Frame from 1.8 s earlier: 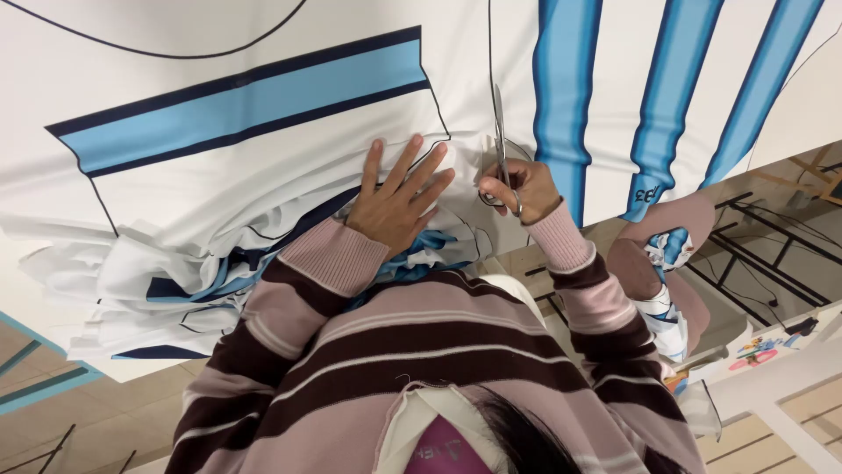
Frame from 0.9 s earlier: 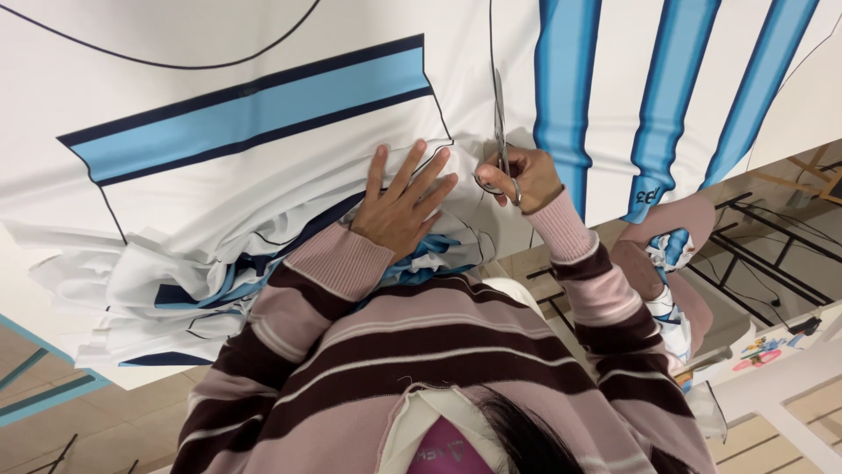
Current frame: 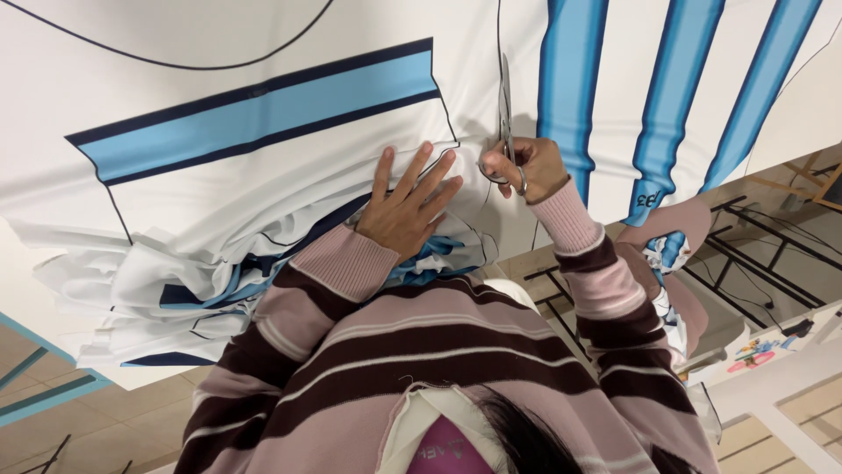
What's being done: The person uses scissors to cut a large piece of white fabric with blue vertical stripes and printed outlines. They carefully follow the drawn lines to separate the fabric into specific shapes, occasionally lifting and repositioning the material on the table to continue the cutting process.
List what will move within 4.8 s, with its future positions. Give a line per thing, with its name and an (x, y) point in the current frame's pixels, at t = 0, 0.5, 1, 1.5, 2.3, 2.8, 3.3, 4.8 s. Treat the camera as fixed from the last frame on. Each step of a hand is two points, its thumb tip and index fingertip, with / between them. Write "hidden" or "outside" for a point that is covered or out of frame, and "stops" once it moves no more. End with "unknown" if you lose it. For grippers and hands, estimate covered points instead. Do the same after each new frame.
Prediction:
metal scissors: (508, 132) (507, 121) (509, 103) (511, 93) (509, 65) (510, 66) (509, 37) (600, 147)
white fabric panel with three blue stripes: (674, 92) (674, 92) (674, 92) (674, 92) (674, 92) (674, 92) (674, 92) outside
large white fabric with printed sleeve outlines: (276, 187) (274, 187) (278, 186) (280, 187) (280, 187) (281, 190) (284, 189) (281, 121)
left hand: (444, 213)/(457, 178) (443, 213)/(457, 177) (445, 215)/(459, 177) (446, 214)/(459, 179) (447, 218)/(460, 179) (449, 216)/(461, 178) (448, 215)/(461, 179) (270, 182)/(205, 130)
right hand: (485, 155)/(491, 169) (484, 149)/(491, 161) (484, 133)/(493, 147) (487, 124)/(498, 141) (484, 92)/(492, 114) (483, 100)/(496, 118) (482, 66)/(492, 88) (568, 153)/(616, 139)

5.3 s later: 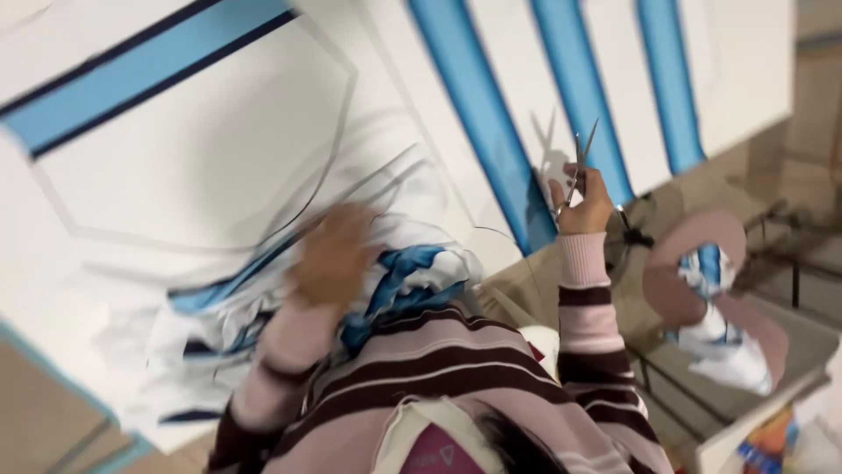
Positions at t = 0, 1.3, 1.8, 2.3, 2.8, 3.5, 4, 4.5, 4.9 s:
metal scissors: (579, 169) (432, 168) (429, 165) (430, 163) (428, 142) (425, 139) (418, 117) (414, 118) (399, 104)
white fabric panel with three blue stripes: (572, 99) (547, 70) stops
large white fabric with printed sleeve outlines: (250, 217) (236, 277) (236, 280) (239, 283) (242, 282) stops
left hand: (369, 248)/(358, 208) (392, 207)/(393, 202) (395, 207)/(395, 202) (398, 207)/(397, 201) (402, 207)/(400, 201) stops
right hand: (551, 179)/(567, 166) (421, 189)/(435, 196) (418, 188)/(435, 198) (418, 190)/(442, 199) (416, 167)/(436, 178) (414, 168)/(436, 178) (406, 145)/(430, 156) (402, 148)/(433, 159) (387, 131)/(417, 146)

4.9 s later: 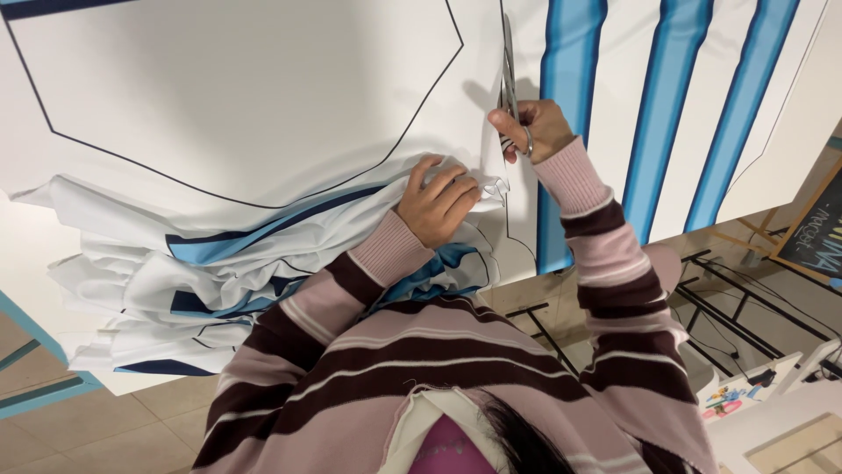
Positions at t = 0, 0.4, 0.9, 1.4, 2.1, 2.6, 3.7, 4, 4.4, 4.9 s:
metal scissors: (510, 90) (514, 75) (513, 74) (517, 44) (515, 40) (516, 11) outside outside outside outside
large white fabric with printed sleeve outlines: (274, 213) (274, 211) (273, 209) (276, 205) (274, 203) (271, 196) (288, 185) stops
right hand: (490, 115)/(503, 139) (491, 107)/(509, 129) (492, 104)/(508, 127) (495, 73)/(510, 100) (493, 69)/(509, 99) (494, 41)/(507, 75) (502, 10)/(513, 50) (501, 9)/(516, 49) outside/(510, 24) outside/(514, 15)

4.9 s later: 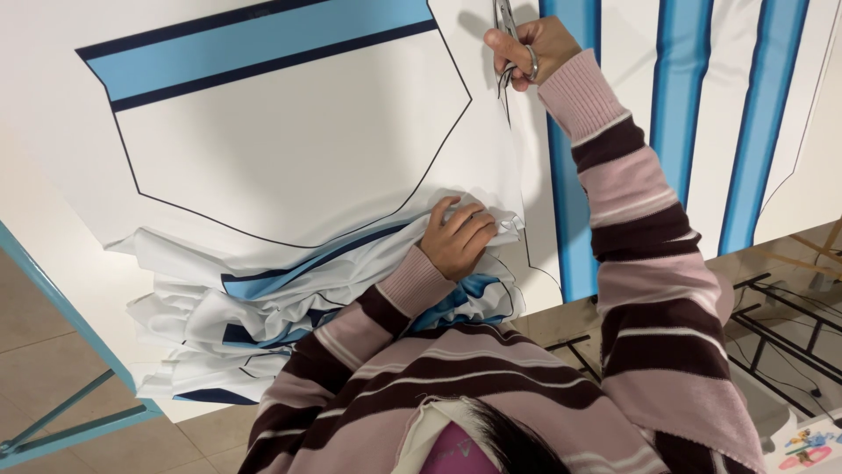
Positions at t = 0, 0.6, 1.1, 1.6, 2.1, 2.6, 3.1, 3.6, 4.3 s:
metal scissors: (507, 24) outside outside (538, 53) (641, 212) outside outside (697, 94) (678, 127)
white fabric panel with three blue stripes: (678, 132) (678, 132) (678, 132) (678, 132) (617, 99) outside outside (547, 105) (532, 157)
large white fabric with printed sleeve outlines: (308, 234) (311, 235) (319, 240) (319, 233) (289, 236) (289, 236) (289, 236) (289, 236) (159, 336)
left hand: (488, 232)/(491, 228) (486, 230)/(492, 227) (483, 237)/(491, 232) (422, 187)/(426, 175) (508, 100)/(532, 43) outside (478, 141)/(457, 107) (424, 200)/(399, 176) (155, 172)/(144, 156)
right hand: (486, 41)/(505, 75) outside/(496, 34) outside (501, 76)/(519, 78) (602, 205)/(663, 203) outside outside (663, 119)/(684, 109) (622, 136)/(655, 114)

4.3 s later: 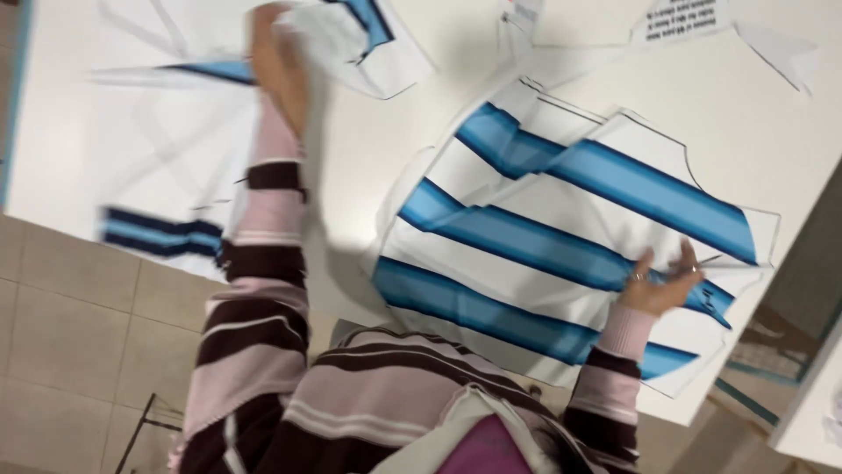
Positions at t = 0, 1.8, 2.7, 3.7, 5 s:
metal scissors: (697, 267) hidden (668, 258) (695, 194) (405, 299)
white fabric panel with three blue stripes: (559, 240) (369, 307) (538, 204) (545, 118) (524, 209)
large white fabric with printed sleeve outlines: (197, 125) (201, 113) (242, 135) stops
left hand: (285, 27)/(287, 11) outside/(40, 97) (497, 67)/(510, 26) (437, 125)/(439, 80) (390, 241)/(388, 241)
right hand: (647, 254)/(682, 248) outside (634, 252)/(664, 260) (656, 197)/(697, 188) (396, 321)/(394, 322)

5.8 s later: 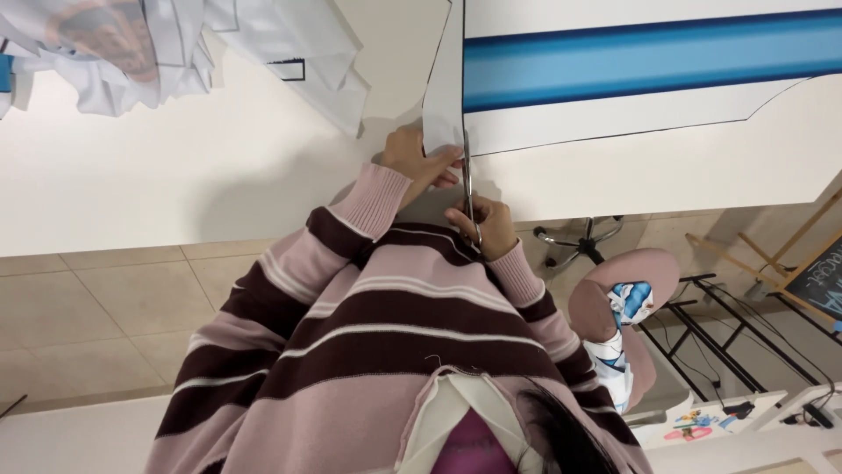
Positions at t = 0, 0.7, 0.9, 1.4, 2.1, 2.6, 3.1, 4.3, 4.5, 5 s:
metal scissors: (468, 191) (471, 182) (474, 171) (475, 172) (477, 161) (479, 158) (481, 142) (488, 121) (489, 105) (492, 100)
white fabric panel with three blue stripes: (631, 53) (630, 47) (631, 46) (632, 48) (638, 48) (641, 47) (640, 44) (648, 46) (654, 43) (656, 40)
left hand: (457, 147)/(456, 153) (460, 148)/(455, 155) (460, 149)/(454, 157) (460, 149)/(449, 172) stops
right hand: (448, 212)/(456, 218) (453, 205)/(461, 216) (454, 196)/(459, 204) (451, 199)/(466, 210) (456, 184)/(463, 194) (459, 180)/(468, 193) (460, 168)/(468, 181) (464, 146)/(474, 164) (467, 131)/(473, 152) (465, 127)/(477, 144)

